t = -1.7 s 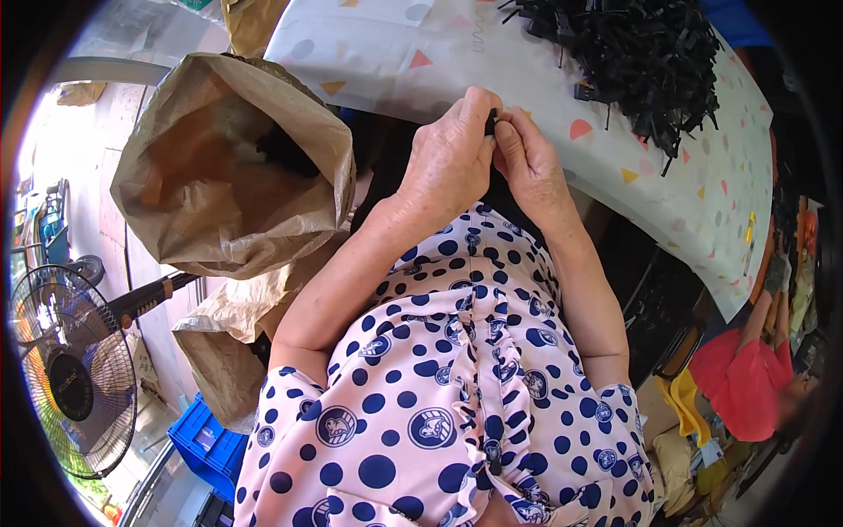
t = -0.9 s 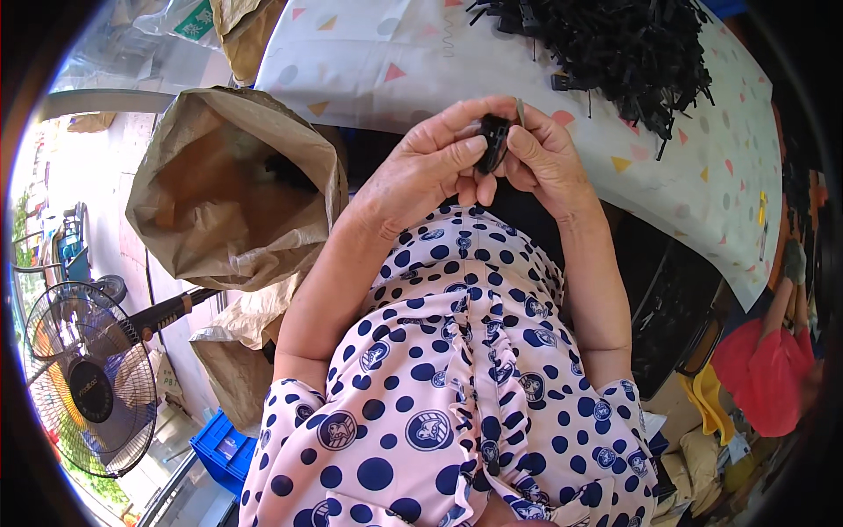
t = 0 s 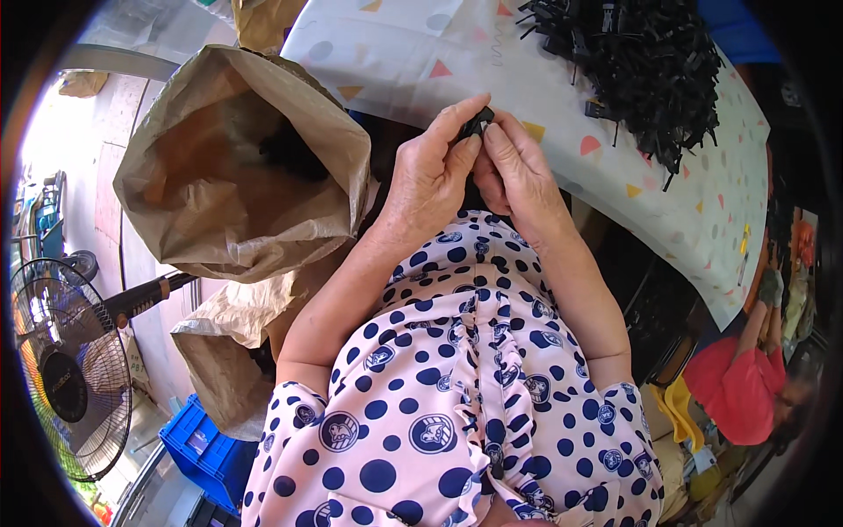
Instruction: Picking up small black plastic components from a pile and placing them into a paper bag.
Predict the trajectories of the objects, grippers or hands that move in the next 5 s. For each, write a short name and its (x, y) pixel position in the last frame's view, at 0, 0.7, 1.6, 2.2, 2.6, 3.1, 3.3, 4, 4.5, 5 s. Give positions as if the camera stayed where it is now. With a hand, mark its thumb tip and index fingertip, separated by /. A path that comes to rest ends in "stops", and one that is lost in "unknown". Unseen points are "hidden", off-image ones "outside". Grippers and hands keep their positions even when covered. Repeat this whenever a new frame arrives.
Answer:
small black plastic component: (476, 125) (262, 125) hidden hidden hidden hidden hidden hidden hidden hidden
small black plastic component: hidden hidden (534, 80) (484, 79) (480, 82) (489, 78) (489, 83) (499, 114) (484, 126) (477, 122)
thin metal blade tool: hidden hidden (554, 96) (490, 83) (488, 77) (555, 93) (568, 95) (555, 96) (517, 108) (488, 129)
left hand: (472, 144)/(484, 100) (273, 131)/(271, 96) (521, 106)/(537, 55) (485, 101)/(487, 67) (477, 93)/(486, 54) (489, 79)/(490, 49) (482, 82)/(486, 55) (491, 113)/(504, 82) (489, 147)/(495, 108) (483, 141)/(483, 112)
right hand: (493, 123)/(463, 116) (591, 135)/(610, 131) (546, 100)/(549, 129) (498, 72)/(477, 71) (493, 75)/(471, 73) (532, 100)/(519, 87) (540, 103)/(535, 88) (536, 111)/(516, 98) (495, 117)/(486, 120) (495, 129)/(479, 135)

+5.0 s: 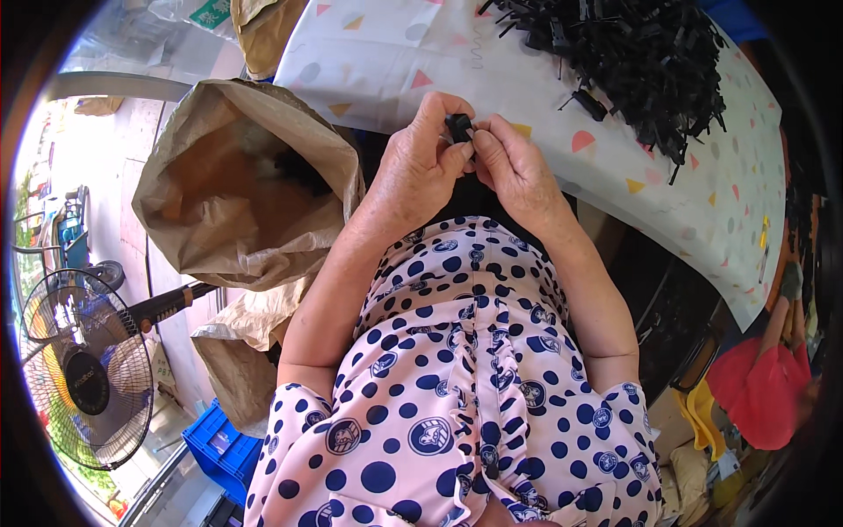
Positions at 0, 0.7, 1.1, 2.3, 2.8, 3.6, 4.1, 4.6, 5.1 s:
small black plastic component: (590, 103) (582, 99) (540, 101) (468, 137) (505, 132) (493, 152) (472, 128) (499, 131) (219, 147)
thin metal blade tool: (470, 134) (527, 114) (555, 106) (489, 142) (504, 133) (530, 118) (495, 132) hidden hidden
left hand: (466, 147)/(463, 117) (271, 163)/(265, 141) (445, 125)/(447, 105) (489, 153)/(481, 126) (501, 143)/(502, 117) (494, 150)/(523, 120) (480, 143)/(490, 105) (479, 141)/(492, 107) (238, 146)/(223, 126)
right hand: (476, 134)/(463, 141) (565, 116)/(580, 96) (553, 114)/(553, 94) (494, 144)/(485, 146) (509, 136)/(502, 138) (512, 135)/(495, 127) (506, 124)/(479, 121) (500, 130)/(480, 114) (659, 170)/(672, 157)

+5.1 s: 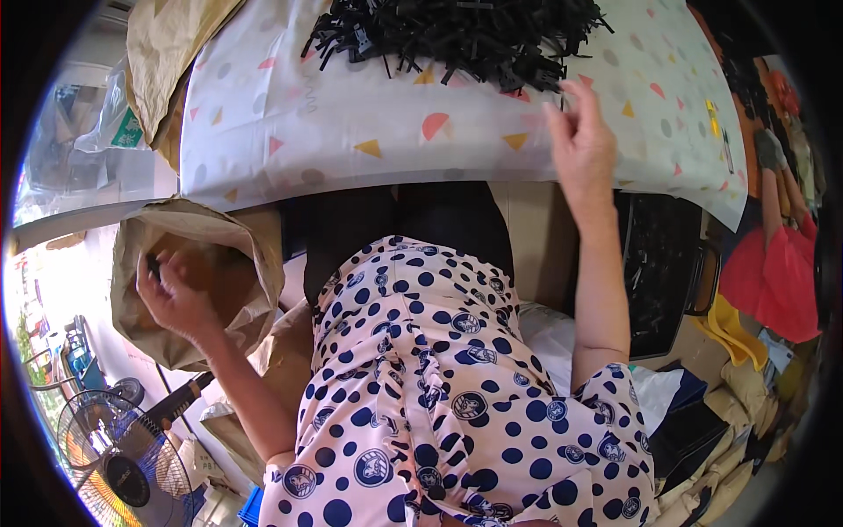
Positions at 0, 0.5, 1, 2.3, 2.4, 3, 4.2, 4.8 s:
left hand: (169, 259)/(153, 247) (197, 222)/(187, 206) (364, 222)/(353, 205) (331, 219)/(326, 218) (330, 218)/(326, 216) (341, 218)/(328, 209) (351, 220)/(335, 214) (337, 205)/(337, 194)
right hand: (543, 109)/(553, 89) (587, 99)/(582, 93) (620, 55)/(612, 48) outside outside (315, 197)/(314, 195) (311, 240)/(312, 239) (314, 235)/(316, 234)

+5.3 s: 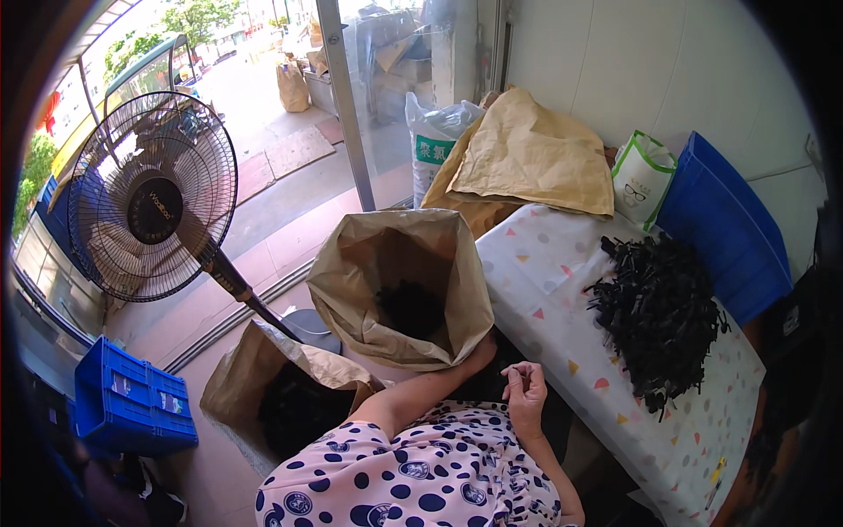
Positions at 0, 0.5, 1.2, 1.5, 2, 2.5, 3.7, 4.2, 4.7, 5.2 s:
small black plastic component: hidden hidden hidden hidden (552, 361) (549, 380) (537, 378) (533, 382) (537, 372) (543, 393)
thin metal blade tool: hidden hidden hidden hidden hidden (578, 391) (540, 382) (555, 387) (571, 391) (563, 392)
left hand: (486, 335)/(486, 329) (490, 353)/(487, 343) (497, 361)/(496, 359) (502, 338)/(499, 337) (508, 376)/(508, 369) (546, 401)/(550, 365) (530, 389)/(547, 368) (525, 386)/(545, 373) (533, 373)/(543, 358) (536, 402)/(551, 383)
right hand: (512, 370)/(513, 372) (514, 369)/(515, 370) (516, 370)/(518, 370) (521, 369)/(522, 370) (570, 365)/(568, 368) (560, 385)/(559, 383) (544, 381)/(537, 371) (537, 384)/(531, 375) (556, 391)/(554, 385) (550, 392)/(545, 396)

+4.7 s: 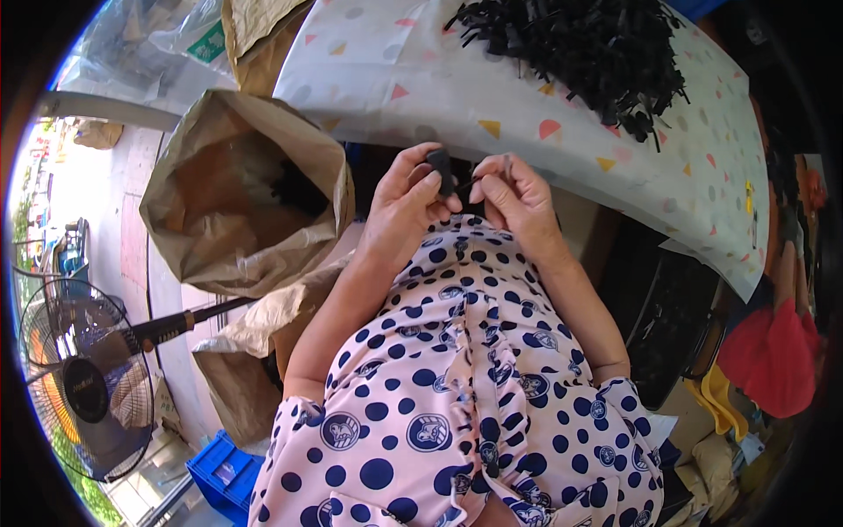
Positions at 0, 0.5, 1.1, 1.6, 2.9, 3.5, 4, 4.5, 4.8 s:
small black plastic component: (441, 171) (472, 189) (454, 189) (431, 121) hidden hidden hidden hidden hidden
small black plastic component: hidden hidden hidden hidden outside (488, 126) (474, 145) (468, 145) (459, 129)
thin metal blade tool: (507, 167) (498, 172) (464, 189) hidden hidden (502, 98) (485, 139) (477, 142) (494, 138)
left hand: (436, 177)/(438, 146) (472, 206)/(477, 167) (458, 201)/(458, 179) (446, 133)/(433, 118) (450, 113)/(441, 98) (500, 148)/(487, 99) (490, 161)/(479, 134) (473, 156)/(464, 132) (471, 142)/(464, 117)
right hand: (485, 179)/(477, 173) (479, 184)/(478, 190) (467, 192)/(461, 196) (445, 122)/(441, 128) outside (484, 112)/(472, 107) (496, 145)/(489, 151) (477, 147)/(471, 146) (492, 132)/(479, 135)

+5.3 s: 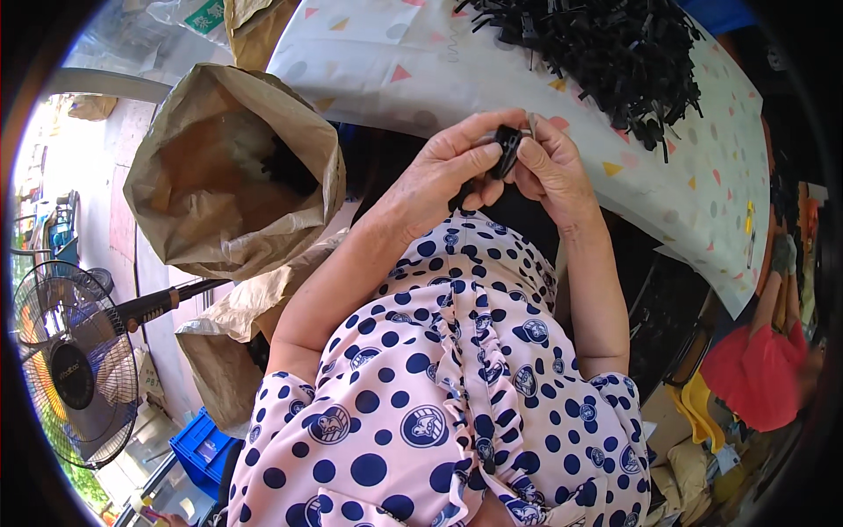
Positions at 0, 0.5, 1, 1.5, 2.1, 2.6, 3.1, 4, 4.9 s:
small black plastic component: (504, 150) (477, 129) (421, 113) (269, 125) hidden hidden hidden hidden hidden
small black plastic component: hidden hidden hidden hidden outside (463, 21) (457, 97) (438, 100) (475, 140)
thin metal blade tool: (532, 126) (482, 118) (429, 112) hidden hidden outside (476, 98) hidden hidden
left hand: (500, 144)/(520, 117) (479, 148)/(491, 111) (420, 134)/(418, 92) (285, 151)/(278, 123) (338, 119)/(325, 81) (465, 63)/outside (477, 118)/(471, 80) (437, 112)/(430, 81) (471, 140)/(497, 104)
right hand: (523, 135)/(507, 128) (504, 125)/(483, 114) (429, 110)/(411, 107) (391, 33)/(389, 26) outside (466, 4)/(467, 5) (483, 86)/(471, 95) (444, 100)/(440, 110) (484, 130)/(466, 113)

